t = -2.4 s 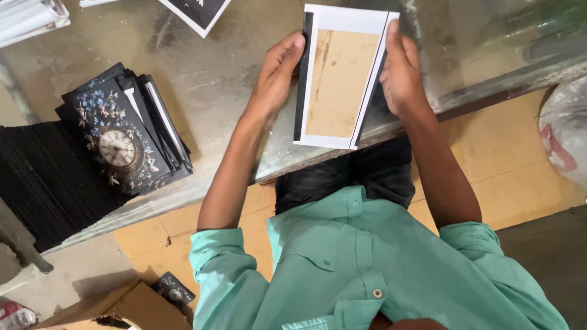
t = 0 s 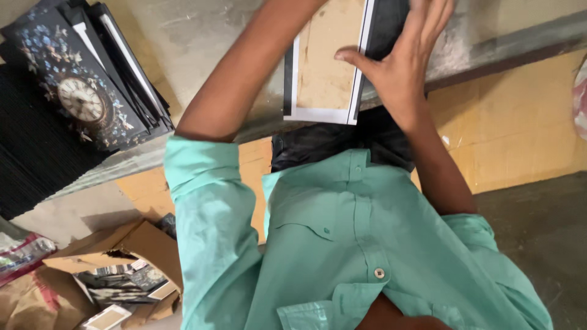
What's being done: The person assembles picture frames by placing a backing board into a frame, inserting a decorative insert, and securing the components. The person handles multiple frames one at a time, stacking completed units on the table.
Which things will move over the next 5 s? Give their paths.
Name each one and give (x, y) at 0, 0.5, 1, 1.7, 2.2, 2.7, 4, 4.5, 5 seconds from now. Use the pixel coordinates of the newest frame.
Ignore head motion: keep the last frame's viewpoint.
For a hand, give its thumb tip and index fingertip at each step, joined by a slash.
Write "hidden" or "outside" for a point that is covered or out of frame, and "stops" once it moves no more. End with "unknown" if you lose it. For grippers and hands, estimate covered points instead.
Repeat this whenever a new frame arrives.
tan board wrapped in black printed paper: (328, 53) (321, 59) (327, 59) (377, 63) (363, 71) (359, 88) (326, 65) (317, 65) (317, 62)
right hand: (346, 56)/outside (315, 96)/(393, 12) (323, 95)/(420, 1) (462, 37)/(436, 48) (422, 40)/(421, 38) (406, 28)/(404, 20) (331, 76)/(342, 27) (334, 73)/outside (311, 107)/outside

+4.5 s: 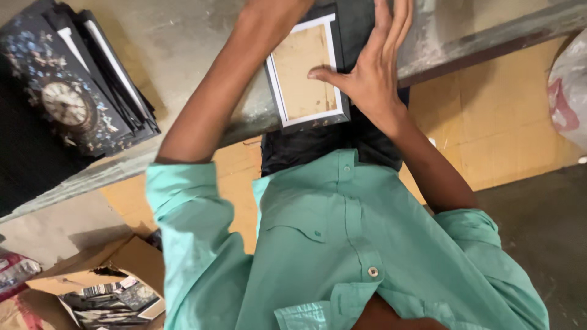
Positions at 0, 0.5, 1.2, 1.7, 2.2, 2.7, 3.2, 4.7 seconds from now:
tan board wrapped in black printed paper: (306, 70) (308, 66) (79, 92) (90, 100) stops
tan board with black clock-print paper: outside outside outside outside outside (324, 11) (321, 13) (199, 68)
bunch of white-edged clock-print sheets: hidden hidden hidden hidden hidden (416, 11) (409, 23) hidden
right hand: (322, 79)/(384, 2) (301, 109)/(362, 8) (315, 66)/(373, 1) (342, 68)/(381, 27) (350, 72)/(393, 16) (405, 52)/(411, 53) (420, 61)/(412, 76) outside

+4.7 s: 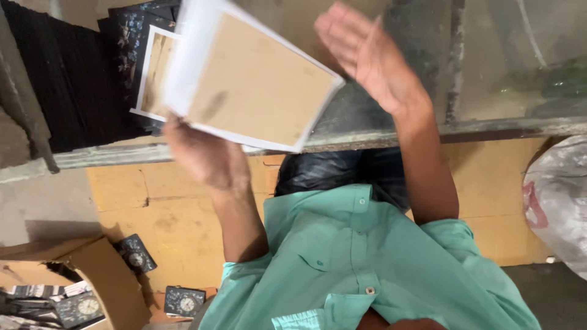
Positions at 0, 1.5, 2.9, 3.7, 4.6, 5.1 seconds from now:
tan board with black clock-print paper: (252, 82) (348, 99) (357, 120) (365, 107) (360, 90) (362, 106)
left hand: (170, 115)/(185, 88) (318, 94)/(334, 76) (345, 92)/(366, 21) (347, 98)/(367, 78) (354, 77)/(320, 85) (357, 45)/(371, 55)
right hand: (373, 36)/(340, 21) (364, 112)/(384, 76) (389, 119)/(390, 102) (382, 98)/(382, 86) (376, 118)/(460, 77) (424, 64)/(406, 65)

